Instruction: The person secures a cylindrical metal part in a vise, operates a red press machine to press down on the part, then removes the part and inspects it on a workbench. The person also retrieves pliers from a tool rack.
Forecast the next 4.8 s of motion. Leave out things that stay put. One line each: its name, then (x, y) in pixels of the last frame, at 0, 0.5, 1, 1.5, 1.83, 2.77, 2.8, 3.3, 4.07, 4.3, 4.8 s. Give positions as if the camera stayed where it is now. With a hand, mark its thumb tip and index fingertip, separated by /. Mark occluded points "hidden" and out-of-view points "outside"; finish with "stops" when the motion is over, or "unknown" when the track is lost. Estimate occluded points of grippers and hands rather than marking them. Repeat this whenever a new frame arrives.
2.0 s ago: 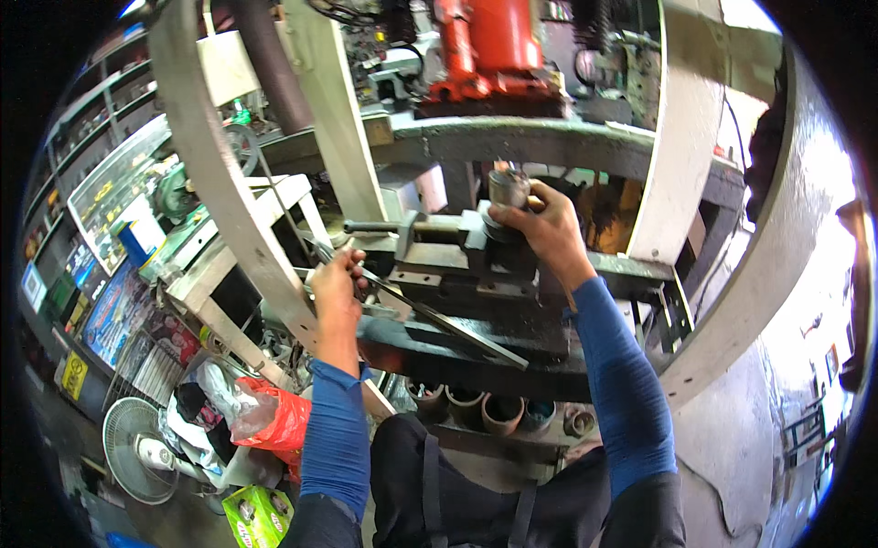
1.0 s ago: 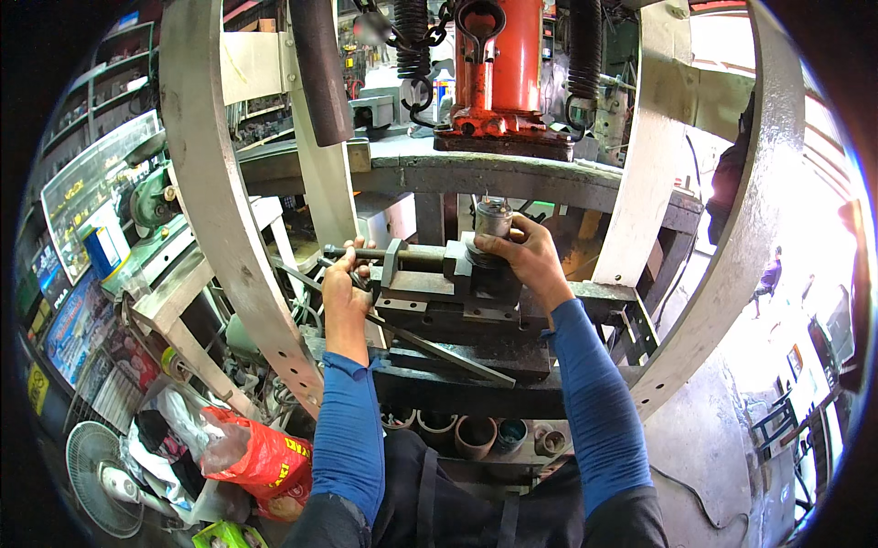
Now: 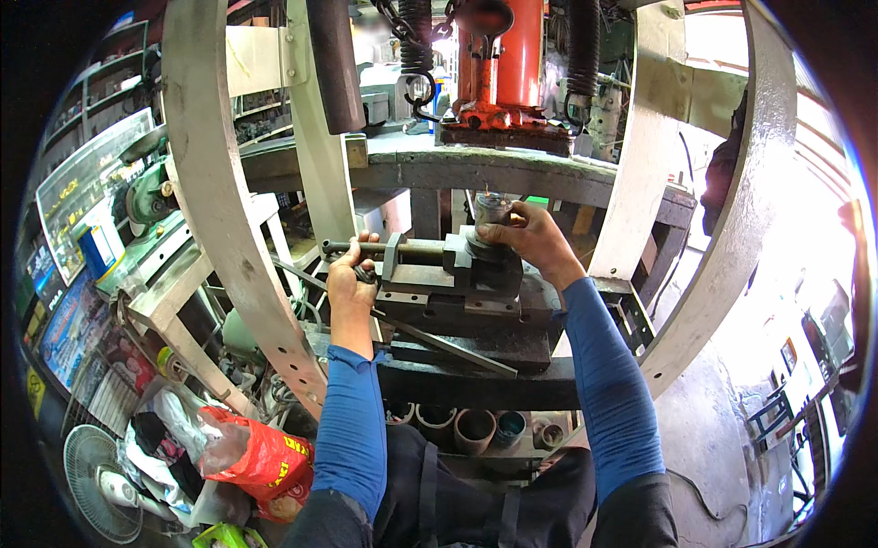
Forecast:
cylindrical metal part: (491, 218) (492, 217) (491, 217) (481, 214) (473, 216) (493, 217) stops
vise screw: (376, 248) (376, 248) (375, 249) (360, 243) (353, 247) (376, 248) stops

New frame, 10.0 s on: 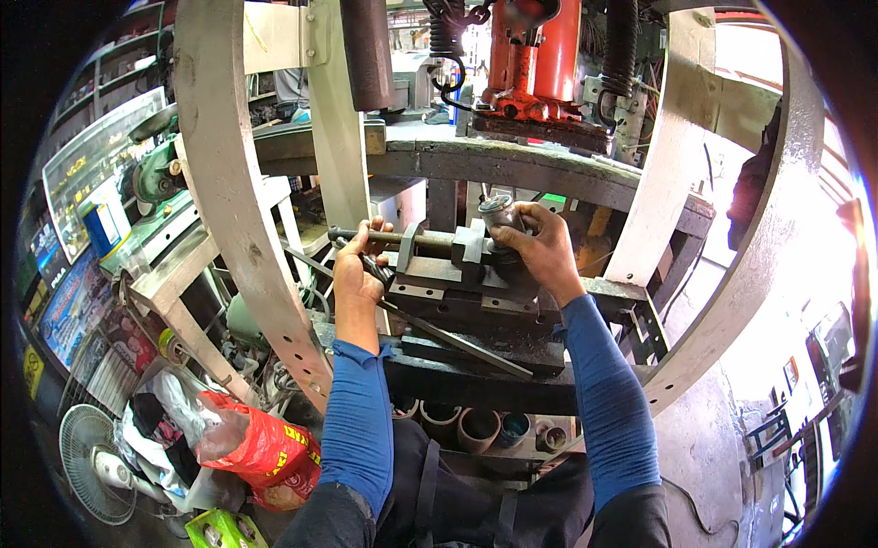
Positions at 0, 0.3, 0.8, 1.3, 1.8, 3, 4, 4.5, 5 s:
cylindrical metal part: (501, 219) (507, 211) (510, 213) (509, 212) (512, 212) (515, 214) (519, 216) (514, 216) (508, 228)
left hand: (356, 222)/(370, 220) (363, 223)/(371, 231) (364, 223)/(369, 231) (357, 221)/(362, 226) (359, 220)/(360, 230) (355, 223)/(359, 221) (356, 229)/(357, 222) (355, 224)/(353, 221) (352, 224)/(355, 231)
right hand: (496, 232)/(505, 216) (502, 219)/(509, 206) (501, 218)/(517, 202) (500, 219)/(517, 204) (504, 219)/(522, 206) (505, 219)/(522, 208) stops

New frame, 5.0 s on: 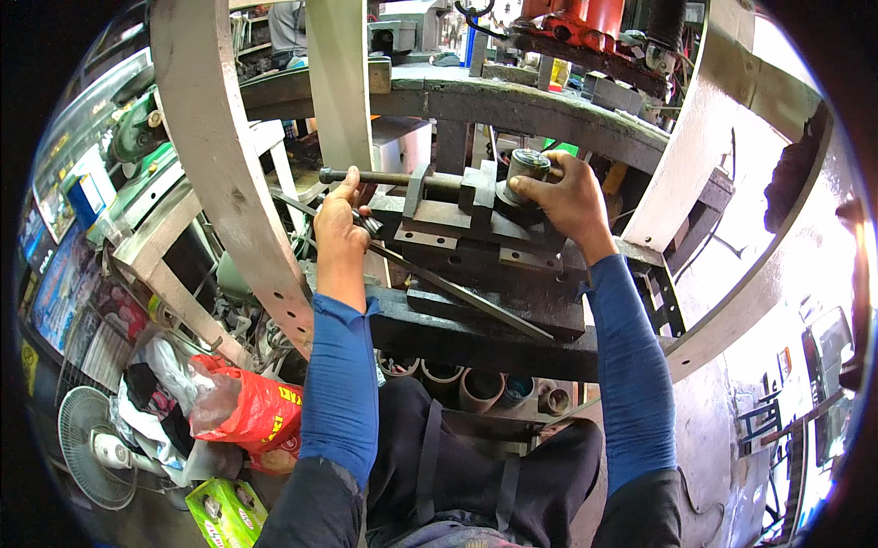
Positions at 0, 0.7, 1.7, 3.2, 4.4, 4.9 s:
dark metal punch: (362, 221) (386, 209) (474, 156) (483, 150) stops
left hand: (350, 167)/(353, 174) (424, 167)/(414, 164) (527, 157)/(527, 129) (538, 158)/(527, 133) (540, 160)/(532, 147) (535, 148)/(524, 134)
right hand: (516, 184)/(539, 161) (511, 195)/(530, 167) (512, 193)/(517, 178) stops

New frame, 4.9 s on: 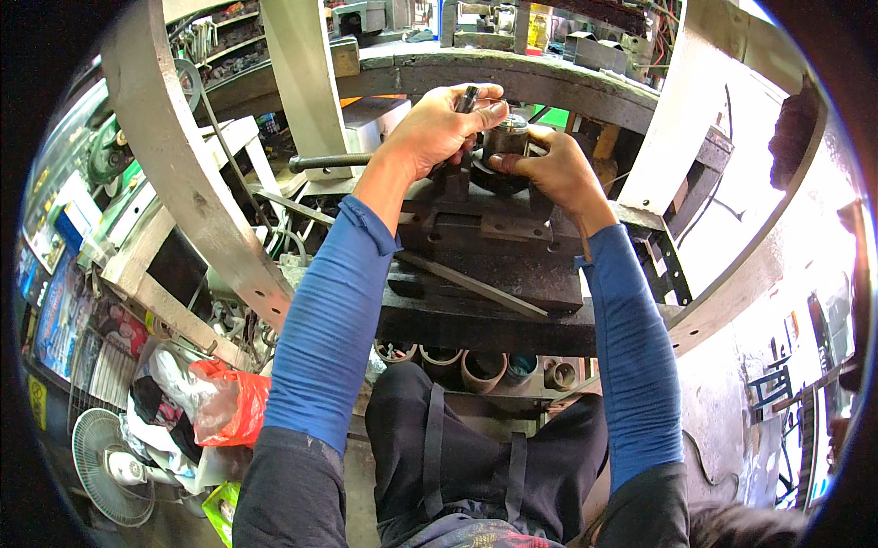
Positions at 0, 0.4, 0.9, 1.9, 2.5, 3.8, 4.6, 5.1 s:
dark metal punch: (464, 115) (465, 117) (468, 116) (430, 127) (481, 67) (484, 74) (515, 73) (512, 74)
left hand: (513, 111)/(503, 99) (516, 124)/(507, 97) (524, 123)/(517, 95) (460, 74)/(463, 85) (489, 19)/(497, 20) (540, 51)/(533, 68) (547, 58)/(547, 72) (538, 75)/(531, 89)
right hand: (494, 163)/(502, 146) (493, 163)/(497, 139) (494, 165)/(499, 143) (492, 161)/(502, 140) (539, 123)/(528, 99) outside outside/(646, 10) outside

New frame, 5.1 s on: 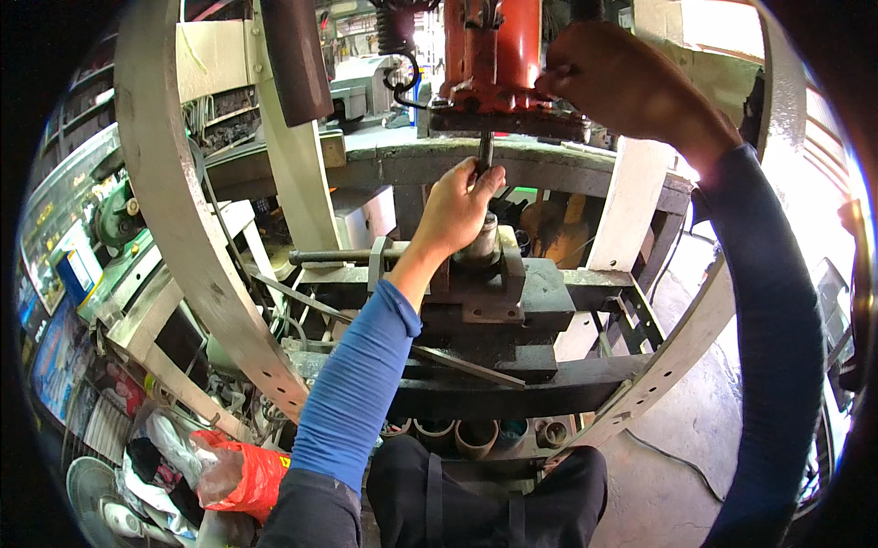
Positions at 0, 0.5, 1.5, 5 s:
jack pump lever with ring socket: hidden outside (486, 4) hidden
right hand: (556, 71)/(561, 64) outside outside (451, 11)/outside

